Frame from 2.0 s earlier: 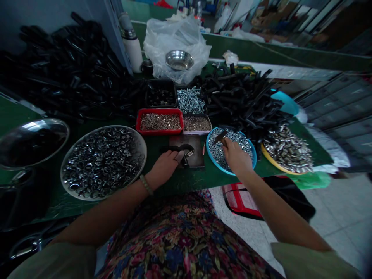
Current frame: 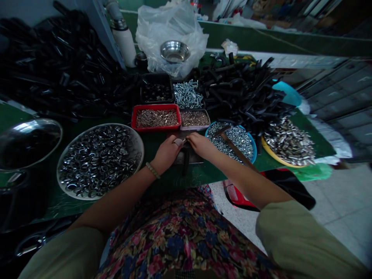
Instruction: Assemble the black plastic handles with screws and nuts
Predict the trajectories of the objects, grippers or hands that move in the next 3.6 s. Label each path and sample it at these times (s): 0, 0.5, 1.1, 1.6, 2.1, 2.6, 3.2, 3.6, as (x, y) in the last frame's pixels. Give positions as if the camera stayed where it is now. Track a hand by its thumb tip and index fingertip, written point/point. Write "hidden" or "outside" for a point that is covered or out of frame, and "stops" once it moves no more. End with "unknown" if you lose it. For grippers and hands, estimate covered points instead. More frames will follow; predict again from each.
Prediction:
wooden-handled hammer: (235, 150) (227, 139) (200, 135) (202, 132) (206, 142) (222, 140) (218, 143) (216, 144)
left hand: (183, 146)/(180, 147) (181, 153)/(181, 151) (182, 157)/(184, 151) (182, 157)/(185, 150) (188, 114)/(188, 117) (192, 113)/(191, 115) (190, 112)/(192, 112) unknown
right hand: (190, 141)/(187, 140) (226, 145)/(226, 141) (205, 147)/(201, 134) (203, 145)/(200, 134) (209, 153)/(205, 140) (221, 149)/(219, 140) (218, 150)/(214, 143) (216, 152)/(213, 145)

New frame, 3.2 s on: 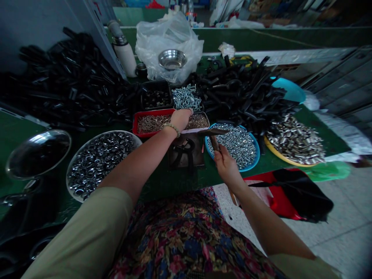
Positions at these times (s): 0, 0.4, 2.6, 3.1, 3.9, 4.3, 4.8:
wooden-handled hammer: (215, 145) (214, 146) (228, 141) (245, 160) stops
black two-handled clamp assembly: (185, 151) (185, 151) (185, 151) (185, 150) (190, 152) (175, 154) outside
right hand: (216, 152)/(213, 145) (215, 154)/(212, 147) (201, 156)/(206, 157) (194, 155)/(193, 155) (196, 160)/(196, 154) (178, 167)/(175, 154) (186, 100)/(186, 105)

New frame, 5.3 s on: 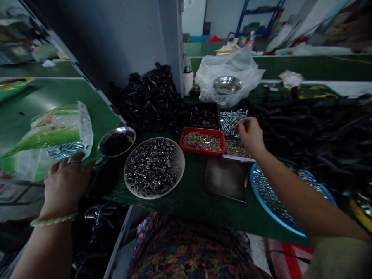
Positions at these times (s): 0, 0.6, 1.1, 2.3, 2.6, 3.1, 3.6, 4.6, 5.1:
silver screw: (239, 122) (264, 191) (238, 169) (222, 183) (221, 191) (312, 217) (278, 199) (247, 188) (235, 183)
small black plastic knob: hidden hidden (229, 166) (223, 190) (251, 202) (314, 229) (282, 212) (255, 199) (243, 191)
left hand: (106, 161)/(107, 155) (216, 119)/(213, 116) (234, 172)/(236, 165) unknown
right hand: (238, 125)/(239, 121) (262, 193)/(265, 192) (239, 171)/(238, 168) (226, 191)/(226, 187) (228, 208)/(219, 197) (316, 232)/(314, 220) (286, 217)/(281, 206) (257, 201)/(252, 193) (245, 195)/(240, 187)

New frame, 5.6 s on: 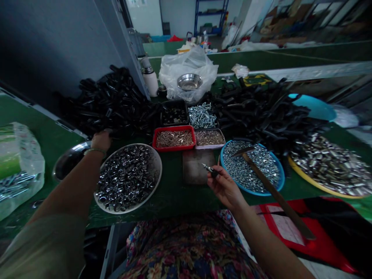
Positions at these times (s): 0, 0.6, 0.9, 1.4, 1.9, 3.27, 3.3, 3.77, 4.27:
wooden-handled hammer: (266, 183) (266, 183) (266, 183) (266, 183) (266, 183) (266, 183) (266, 183) (266, 183) (237, 159)
small black plastic knob: (214, 173) (204, 178) (211, 182) (221, 191) (213, 189) hidden hidden hidden hidden
glossy black plastic handle: hidden (170, 165) (197, 168) (208, 181) (203, 179) (199, 168) stops
left hand: (116, 133)/(113, 134) (179, 154)/(178, 146) (207, 169)/(201, 161) (216, 193)/(214, 172) (211, 187)/(207, 169) (200, 175)/(200, 162) stops
right hand: (216, 174)/(215, 168) (210, 182)/(201, 174) (214, 185)/(207, 177) (225, 194)/(219, 181) (214, 190)/(211, 179) (204, 159)/(203, 159) (205, 160)/(204, 160) (205, 163)/(204, 161) (234, 164)/(232, 157)

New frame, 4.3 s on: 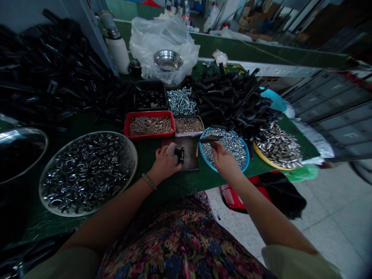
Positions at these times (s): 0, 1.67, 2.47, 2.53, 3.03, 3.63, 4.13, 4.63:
wooden-handled hammer: (214, 144) (240, 161) stops
glossy black plastic handle: (179, 156) (178, 143) (173, 149) (173, 149) (180, 150) (181, 156) (175, 158) (179, 164)
small shiny metal sleeve: hidden hidden (181, 147) (180, 146) (181, 139) (179, 142) (182, 151) (182, 157)
curved black hook handle: hidden hidden hidden hidden hidden (219, 151) (211, 179) (196, 185)
left hand: (179, 162)/(177, 148) (188, 146)/(179, 133) (185, 152)/(177, 132) (185, 152)/(178, 133) (188, 145)/(186, 145) (187, 146)/(184, 148) (186, 158)/(182, 156) (188, 163)/(185, 161)

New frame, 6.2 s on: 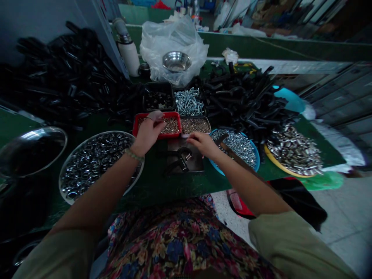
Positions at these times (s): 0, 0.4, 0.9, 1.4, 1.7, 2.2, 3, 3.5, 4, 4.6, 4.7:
wooden-handled hammer: (236, 157) (236, 157) (226, 148) (203, 152) (228, 147) (245, 163) stops
glossy black plastic handle: (173, 164) (179, 163) (182, 164) (181, 162) (181, 161) (178, 153) (178, 160) (178, 160) (178, 158) (179, 156) (180, 155)
small shiny metal sleeve: (188, 157) (189, 157) (189, 154) (189, 154) (188, 154) (185, 148) stops
curved black hook handle: (177, 153) (183, 151) (184, 149) (181, 150) (176, 151) (190, 161) (191, 163) stops
left hand: (166, 124)/(166, 117) (176, 155)/(177, 142) (182, 154)/(188, 150) (179, 166)/(182, 157) (176, 167)/(181, 160) (179, 159)/(176, 159) (192, 119)/(193, 119) (178, 145)/(181, 144) (180, 151)/(182, 151) (184, 157)/(184, 156) (183, 157)/(185, 156)
right hand: (186, 139)/(186, 140) (190, 151)/(192, 152) (225, 151)/(228, 147) (204, 156)/(199, 148) (228, 153)/(229, 144) (196, 127)/(196, 126) (192, 140)/(191, 141) (189, 143)/(188, 144) (187, 144)/(186, 144) (190, 145)/(189, 146) (190, 144)/(189, 145)

